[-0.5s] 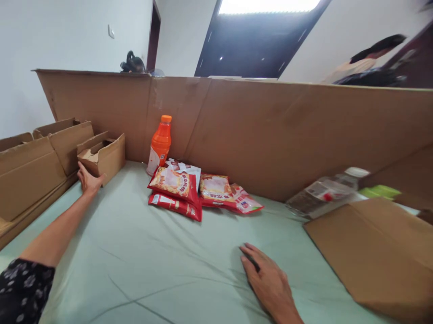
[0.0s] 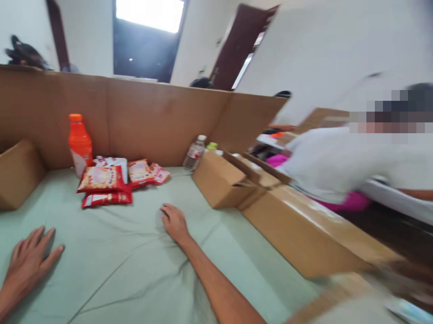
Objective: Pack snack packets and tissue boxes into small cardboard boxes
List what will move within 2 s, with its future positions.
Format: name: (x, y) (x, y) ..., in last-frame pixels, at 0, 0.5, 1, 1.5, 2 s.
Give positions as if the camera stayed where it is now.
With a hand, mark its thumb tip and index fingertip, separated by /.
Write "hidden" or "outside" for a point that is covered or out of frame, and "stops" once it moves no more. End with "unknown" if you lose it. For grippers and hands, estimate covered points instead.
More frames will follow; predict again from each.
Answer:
small brown cardboard box: (220, 180) (220, 180) (223, 178) (219, 175) (214, 188)
left hand: (60, 242)/(58, 230) (131, 277)/(139, 250) outside/(177, 293) (147, 302)/(149, 264) outside/(83, 288)
right hand: (165, 215)/(160, 210) (156, 245)/(154, 229) (239, 175)/(252, 166) (230, 177)/(240, 168) (222, 179)/(224, 182)

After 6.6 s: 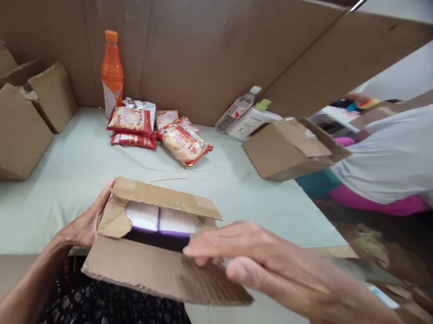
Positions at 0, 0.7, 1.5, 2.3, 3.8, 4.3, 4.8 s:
small brown cardboard box: (159, 241) (154, 221) (147, 198) (143, 200) (96, 175) (65, 123) (92, 105)
purple tissue pack: (179, 223) (173, 217) (168, 150) (166, 115) stops
purple tissue pack: (143, 217) (143, 217) (143, 217) (141, 202) (148, 101) stops
left hand: (117, 244)/(113, 179) (123, 240)/(117, 180) (117, 226)/(114, 172) (117, 226)/(116, 172) (83, 210)/(49, 176) (77, 143)/(25, 129) (112, 158)/(105, 149)
right hand: (209, 262)/(176, 259) (175, 225)/(166, 211) unknown

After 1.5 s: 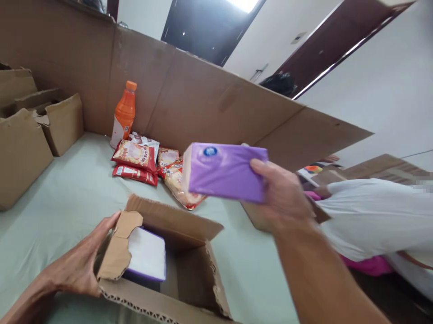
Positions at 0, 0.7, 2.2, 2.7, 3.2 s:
small brown cardboard box: (166, 265) (159, 267) (106, 223) (76, 148) (107, 135)
purple tissue pack: (177, 192) (174, 154) stops
purple tissue pack: (146, 254) (146, 254) (160, 140) stops
left hand: (117, 292)/(119, 212) (117, 292)/(122, 212) (75, 260)/(44, 209) (81, 167)/(29, 147) (115, 190)/(108, 178)

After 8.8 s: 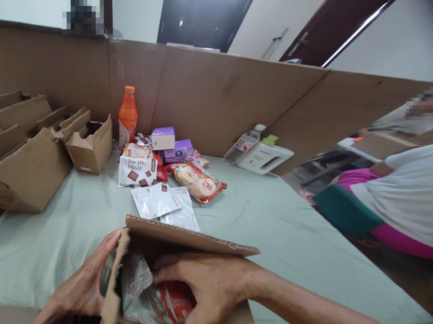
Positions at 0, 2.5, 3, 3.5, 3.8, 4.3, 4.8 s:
medium taped cardboard box: (179, 274) (166, 241) (170, 240) (174, 239) (174, 239) (174, 239) (179, 239)
purple tissue pack: (163, 139) (163, 139) (160, 138) (184, 129) (229, 138) (289, 216) (153, 221)
orange and beige snack packet: (162, 297) (164, 183) stops
left hand: (123, 312)/(123, 230) (130, 261)/(128, 203) unknown
right hand: outside/(149, 291) (199, 201)/(195, 202) (166, 152)/(156, 132) (198, 126)/(195, 117) (277, 160)/(220, 124) (327, 245)/(285, 160) (157, 246)/(149, 222)

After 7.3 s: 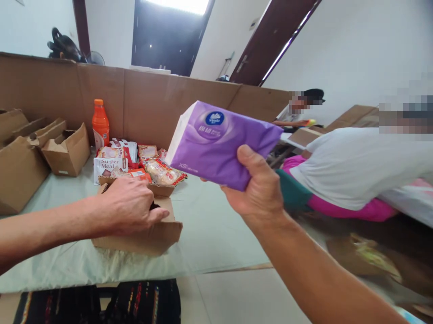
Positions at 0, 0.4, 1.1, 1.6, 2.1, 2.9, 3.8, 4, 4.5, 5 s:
medium taped cardboard box: (139, 225) (134, 203) (138, 211) (142, 219) (138, 218) (135, 210) (184, 217) (239, 215) (248, 165) (242, 162)
purple tissue pack: (222, 146) (227, 154) (165, 196) (156, 203) (150, 214) (145, 202) hidden hidden hidden hidden
left hand: (165, 209)/(138, 215) (198, 248)/(184, 221) (155, 263)/(156, 246) (131, 265)/(108, 248) (122, 251)/(113, 243) (100, 213)/(102, 189) (149, 226)/(162, 207) (204, 208)/(215, 192) (196, 237)/(203, 224) (207, 244)/(204, 227)
right hand: (232, 143)/(216, 137) (229, 152)/(223, 137) (168, 211)/(157, 181) (164, 213)/(157, 198) (157, 218)/(152, 206) (170, 206)/(164, 179) (210, 254)/(206, 214) (258, 232)/(261, 211) (255, 164)/(260, 165) (248, 172)/(259, 166)

